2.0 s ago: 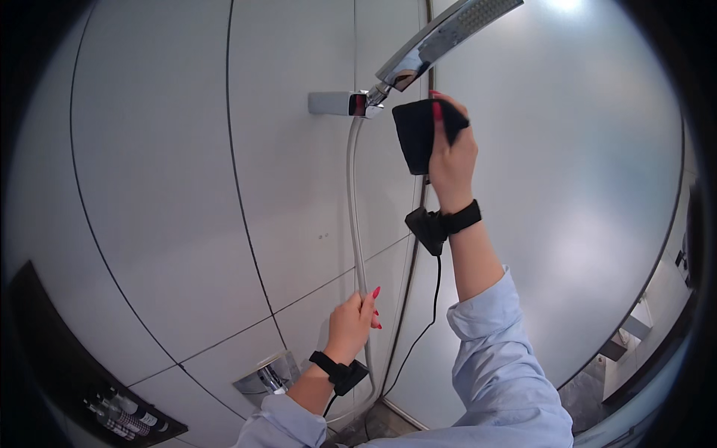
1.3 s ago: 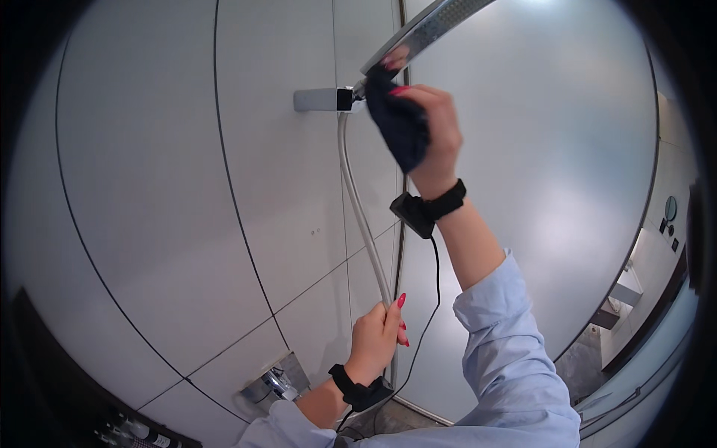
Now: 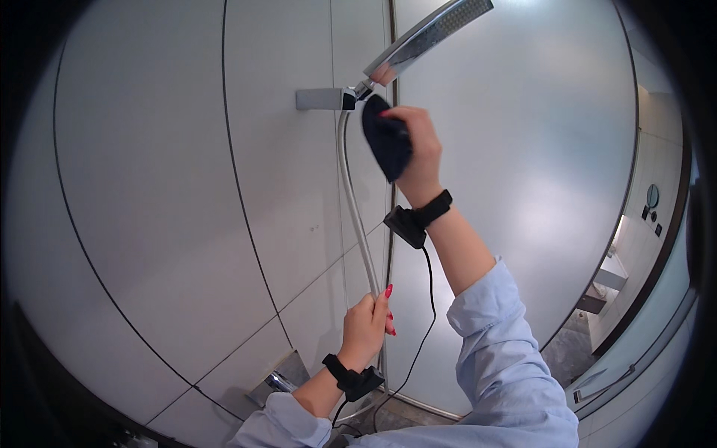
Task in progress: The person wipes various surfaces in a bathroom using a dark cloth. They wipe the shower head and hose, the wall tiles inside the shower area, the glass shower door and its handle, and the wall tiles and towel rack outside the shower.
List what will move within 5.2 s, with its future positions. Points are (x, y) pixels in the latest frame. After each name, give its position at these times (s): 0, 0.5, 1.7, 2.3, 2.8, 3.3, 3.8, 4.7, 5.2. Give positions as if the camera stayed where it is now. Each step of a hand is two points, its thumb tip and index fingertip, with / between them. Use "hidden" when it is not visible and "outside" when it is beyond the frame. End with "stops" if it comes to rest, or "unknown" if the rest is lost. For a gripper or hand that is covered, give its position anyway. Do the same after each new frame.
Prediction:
dark navy cloth: (385, 137) (383, 111) (358, 112) (339, 108) (428, 86) (384, 90) (400, 79) (349, 141) (335, 249)
silver shower hose: (365, 249) (361, 247) (349, 252) (345, 248) (337, 241) (330, 241) (329, 242) (334, 250) (326, 274)
left hand: (384, 293)/(386, 315) (377, 289)/(379, 311) (362, 290)/(364, 311) (357, 292)/(359, 314) (351, 290)/(354, 309) (340, 291)/(343, 308) (339, 291)/(343, 310) (343, 291)/(346, 311) (337, 296)/(342, 313)
right hand: (384, 132)/(385, 115) (383, 108)/(379, 79) (336, 137)/(319, 105) (326, 133)/(310, 103) (436, 86)/(431, 50) (394, 99)/(378, 71) (404, 89)/(389, 58) (357, 159)/(357, 111) (344, 254)/(321, 232)

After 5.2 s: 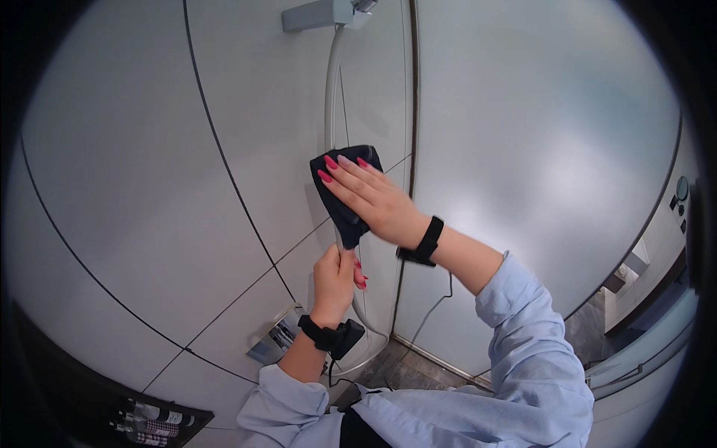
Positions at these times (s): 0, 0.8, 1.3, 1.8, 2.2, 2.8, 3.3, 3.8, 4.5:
dark navy cloth: (345, 190) (355, 224) (356, 242) (356, 322) (306, 206) (50, 221) (292, 113) (42, 265) (184, 375)
silver shower hose: (335, 218) (347, 272) (358, 301) (338, 256) (355, 204) stops
left hand: (349, 242)/(354, 262) (368, 286)/(374, 298) (384, 343)/(385, 363) (376, 359)/(382, 370) (364, 391)/(365, 388) (248, 402)/(253, 391) (213, 419)/(193, 405) (205, 416)/(146, 403) (178, 430)/(146, 399)
right hand: (356, 196)/(328, 170) (359, 228)/(336, 225) (355, 247)/(334, 243) (368, 331)/(341, 333) (314, 206)/(289, 179) (64, 311)/(26, 198) (271, 131)/(309, 73) (63, 325)/(25, 223) (229, 403)/(171, 395)

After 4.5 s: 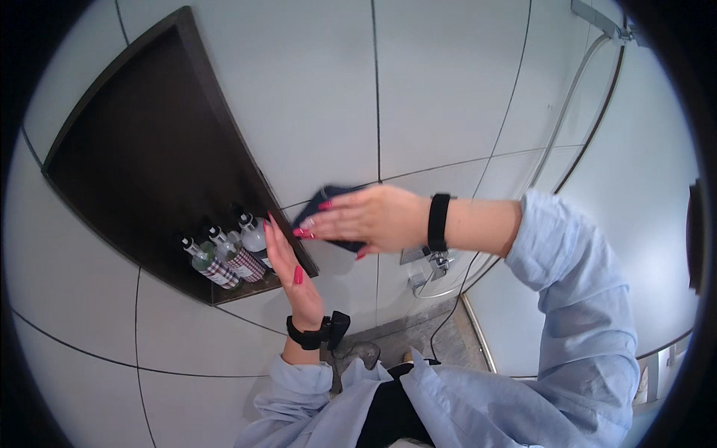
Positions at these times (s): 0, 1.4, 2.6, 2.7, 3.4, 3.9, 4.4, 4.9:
dark navy cloth: (334, 213) (436, 87) (515, 91) (519, 66) (615, 93) (569, 108) (605, 49) (602, 86)
left hand: (297, 267)/(266, 223) (269, 250)/(246, 226) (268, 245)/(236, 231) (265, 245)/(233, 232) (456, 259)/(435, 232) (530, 171)/(514, 143) (514, 141)/(483, 118) (520, 145)/(482, 125)
right hand: (361, 260)/(308, 228) (385, 151)/(378, 89) (484, 111)/(485, 79) (486, 83)/(495, 43) (624, 89)/(623, 70) (549, 116)/(557, 84) (588, 35)/(599, 18) (589, 79)/(606, 65)

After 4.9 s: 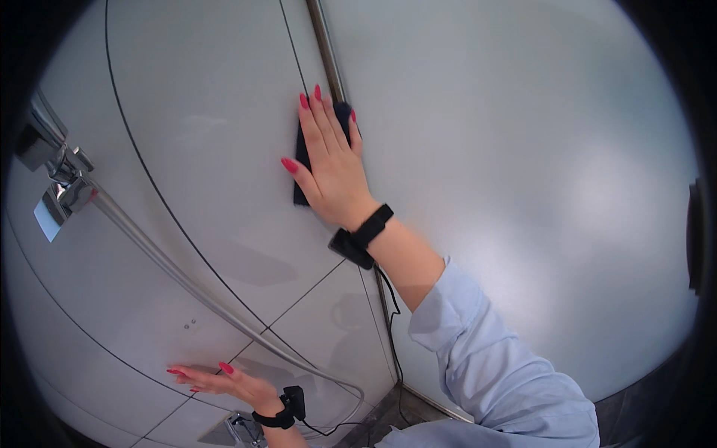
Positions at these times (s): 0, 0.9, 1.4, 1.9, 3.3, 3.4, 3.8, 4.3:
dark navy cloth: (319, 148) (351, 285) (269, 342) (344, 321) (331, 164) (348, 190) (378, 294) (284, 349)
left hand: (222, 362)/(176, 367) (231, 371)/(178, 368) (204, 391)/(160, 377) (203, 372)/(154, 380) unknown
right hand: (289, 162)/(307, 101) (323, 295)/(346, 254) (266, 391)/(239, 361) (317, 337)/(344, 296) (296, 192)/(323, 120) (316, 219)/(340, 154) (355, 308)/(376, 271) (268, 402)/(253, 365)

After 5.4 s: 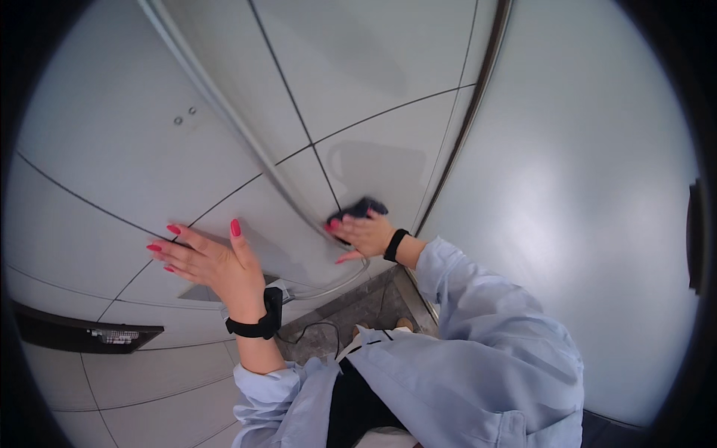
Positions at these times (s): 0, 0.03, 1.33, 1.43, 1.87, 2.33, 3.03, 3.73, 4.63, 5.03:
dark navy cloth: (356, 217) (360, 221) (373, 245) (382, 246) (447, 305) hidden (540, 432) outside outside outside
left hand: (235, 227)/(168, 228) (236, 226)/(168, 229) (213, 244)/(160, 228) (205, 253)/(164, 230) (354, 228)/(359, 228) (509, 360)/(489, 371) (574, 407)/(574, 417) outside outside outside
right hand: (344, 262)/(331, 234) (352, 264)/(337, 238) (386, 237)/(378, 234) (395, 238)/(385, 234) (462, 305)/(463, 282) unknown

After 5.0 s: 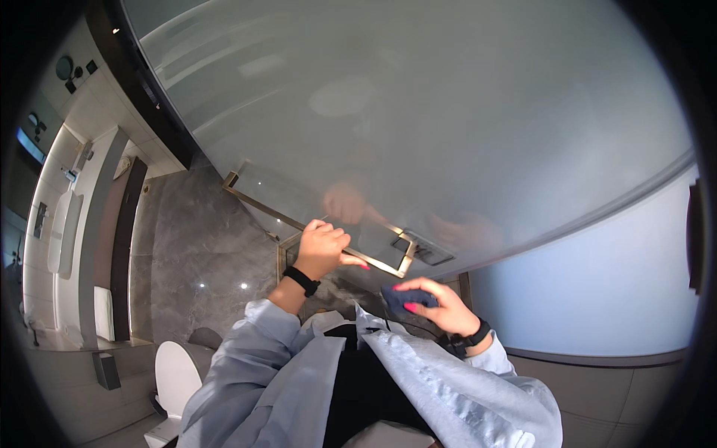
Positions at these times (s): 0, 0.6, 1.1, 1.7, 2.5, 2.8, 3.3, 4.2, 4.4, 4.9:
dark navy cloth: (406, 301) (395, 221) (339, 233) (356, 184) (403, 145) (435, 129) (354, 175) (396, 172) (344, 174) (401, 171)
frosted glass shower door with bar handle: (392, 140) (359, 136) (343, 133) (320, 113) (323, 90) (309, 90) (304, 104) (306, 102) (305, 105) (302, 108)
left hand: (362, 263)/(338, 247) (299, 217)/(282, 203) (297, 227)/(272, 217) (300, 192)/(285, 186) (309, 196)/(315, 169) (308, 198)/(315, 170) (270, 215)/(275, 187) (278, 190)/(280, 175) stops
right hand: (411, 307)/(402, 288) (402, 236)/(389, 212) (350, 239)/(339, 216) (356, 193)/(348, 172) (389, 134)/(428, 136) (433, 116)/(463, 124) (330, 202)/(331, 167) (384, 188)/(381, 161) (325, 194)/(321, 168) (396, 187)/(387, 161)

